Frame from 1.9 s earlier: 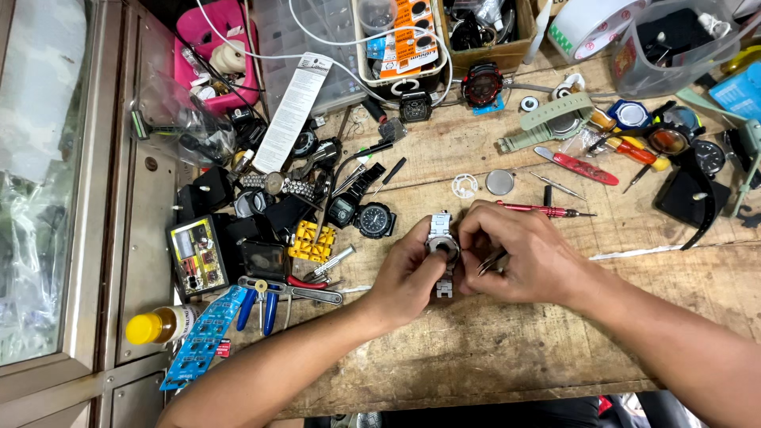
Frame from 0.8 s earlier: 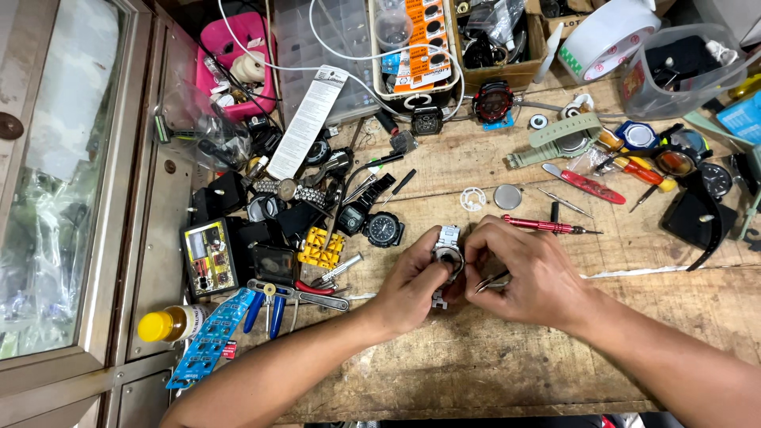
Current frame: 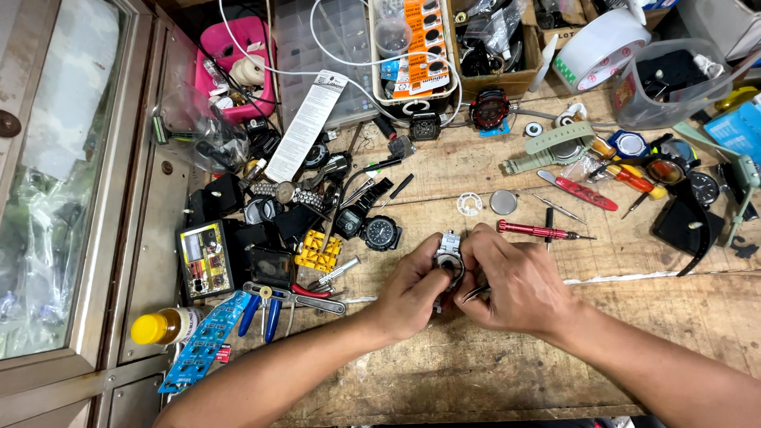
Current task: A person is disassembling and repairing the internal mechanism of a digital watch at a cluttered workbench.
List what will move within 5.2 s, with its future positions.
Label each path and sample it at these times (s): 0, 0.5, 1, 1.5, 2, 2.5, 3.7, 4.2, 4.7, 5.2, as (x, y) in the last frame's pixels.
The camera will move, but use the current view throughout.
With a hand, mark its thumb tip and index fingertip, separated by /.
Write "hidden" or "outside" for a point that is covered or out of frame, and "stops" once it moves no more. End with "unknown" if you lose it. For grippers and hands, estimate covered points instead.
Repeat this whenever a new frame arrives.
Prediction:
metal tweezers: (477, 291) (495, 272) (504, 267) (500, 275) (497, 279) (494, 281) (488, 282) (477, 287) stops
left hand: (446, 273)/(457, 273) (437, 266)/(451, 251) (437, 263)/(453, 248) (441, 265)/(454, 250) (442, 266)/(452, 258) (441, 266)/(450, 259) (442, 267)/(449, 262) (447, 272)/(454, 268) (441, 264)/(446, 259) (440, 267)/(447, 260)
right hand: (462, 283)/(468, 271) (464, 268)/(463, 254) (458, 261)/(458, 254) (459, 272)/(457, 266) (451, 278)/(457, 271) (452, 279)/(456, 272) (460, 279)/(463, 274) (467, 285)/(470, 275) (463, 275)/(466, 271) (457, 276)/(458, 272)

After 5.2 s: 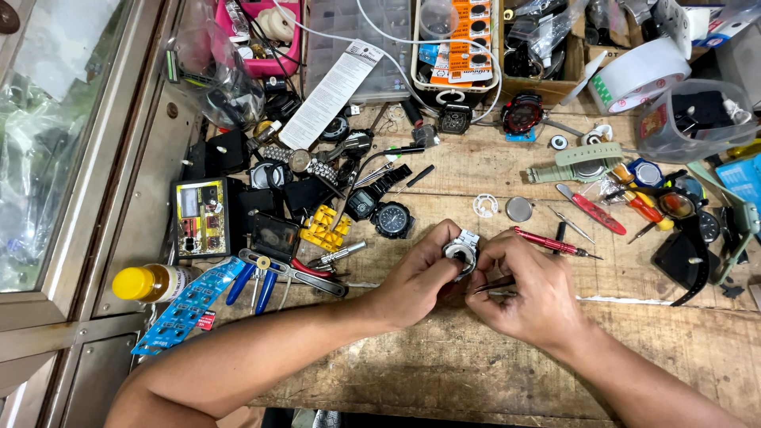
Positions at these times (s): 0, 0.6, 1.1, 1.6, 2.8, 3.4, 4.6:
silver watch case with metal bracelet: (460, 254) (461, 258) (458, 254) (448, 225) (444, 226) (465, 208) (465, 208)
metal tweezers: (495, 283) (493, 286) (504, 286) (510, 257) (485, 260) (524, 255) (530, 240)
round watch movement with black dial: hidden hidden hidden hidden (452, 260) hidden (475, 222)
left hand: (458, 263)/(468, 257) (459, 262)/(457, 267) (462, 259)/(457, 266) (447, 258)/(453, 236) (429, 225)/(439, 206) (465, 268)/(453, 252) (464, 225)/(471, 204)
right hand: (474, 275)/(479, 270) (476, 292)/(485, 269) (495, 294)/(501, 275) (508, 272)/(518, 255) (475, 275)/(467, 253) (507, 272)/(515, 253) (495, 244)/(497, 228)

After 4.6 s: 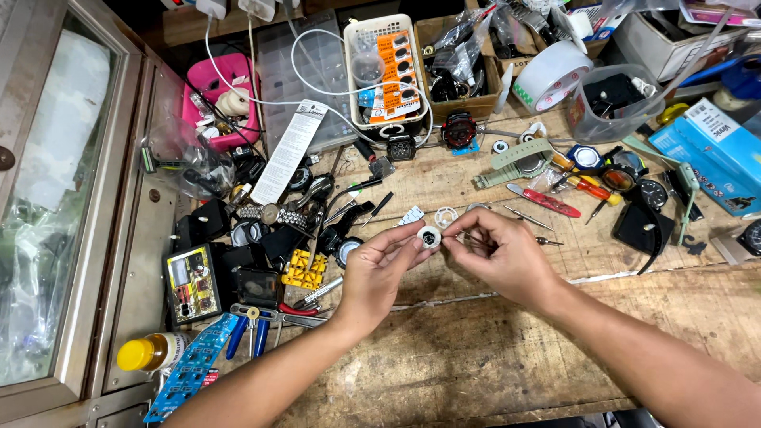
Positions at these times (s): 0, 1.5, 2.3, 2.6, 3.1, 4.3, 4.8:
left hand: (418, 242)/(421, 222) (422, 249)/(423, 231) (415, 240)/(428, 229) (430, 257)/(421, 220) (425, 260)/(422, 225) stops

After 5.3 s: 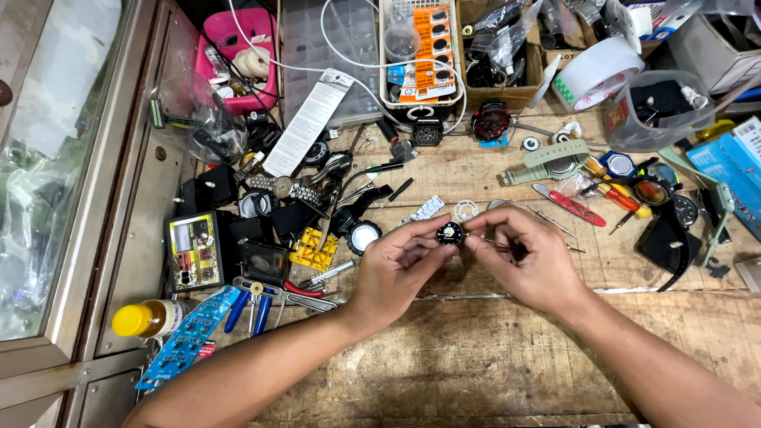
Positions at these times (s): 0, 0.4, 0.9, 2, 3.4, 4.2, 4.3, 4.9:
metal tweezers: (507, 247) (506, 246) (507, 248) (494, 254) (484, 271) stops
round watch movement with black dial: (451, 234) (449, 235) (449, 236) (451, 257) stops
left hand: (448, 254)/(446, 221) (449, 254)/(446, 220) (448, 255)/(448, 224) (456, 271)/(445, 252) (458, 271)/(454, 263) (458, 273)/(456, 259) stops
right hand: (474, 245)/(472, 233) (470, 242)/(469, 235) (468, 240)/(466, 234) (492, 266)/(496, 250) (471, 270)/(472, 268) stops

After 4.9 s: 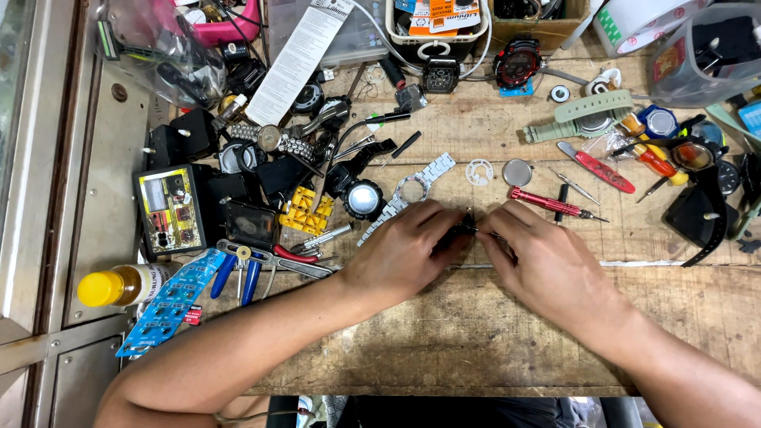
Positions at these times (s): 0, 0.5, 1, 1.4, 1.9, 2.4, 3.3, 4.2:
right hand: (483, 237)/(486, 236) (485, 237)/(485, 232) (484, 236)/(488, 238) (485, 235)/(484, 234) (489, 231)/(497, 226) (488, 235)/(493, 227) (485, 239)/(484, 236) (485, 238)/(488, 230)

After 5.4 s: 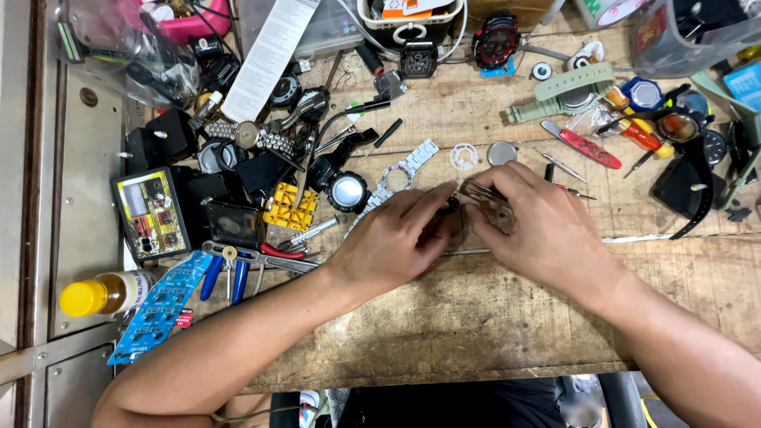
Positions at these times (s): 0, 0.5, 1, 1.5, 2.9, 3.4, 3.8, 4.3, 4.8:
metal tweezers: (485, 194) (478, 200) (473, 203) (474, 200) (487, 195) (493, 190) (498, 204) (503, 213) (524, 173)
round watch movement with black dial: (449, 204) (445, 199) (444, 200) (446, 199) (450, 192) (450, 185) (450, 187) (447, 186) (435, 175)
left hand: (450, 226)/(455, 195) (439, 208)/(448, 179) (438, 210)/(444, 167) (441, 213)/(447, 159) (442, 201)/(452, 193) (438, 194)/(445, 176) (438, 198)/(443, 162) (445, 209)/(449, 167) (430, 195)/(438, 169)
right hand: (471, 208)/(472, 188) (457, 213)/(457, 193) (452, 216)/(456, 194) (445, 223)/(455, 196) (464, 201)/(459, 189) (467, 193)/(462, 185) (468, 194)/(465, 195) (465, 196)/(462, 193) (494, 176)/(491, 153)

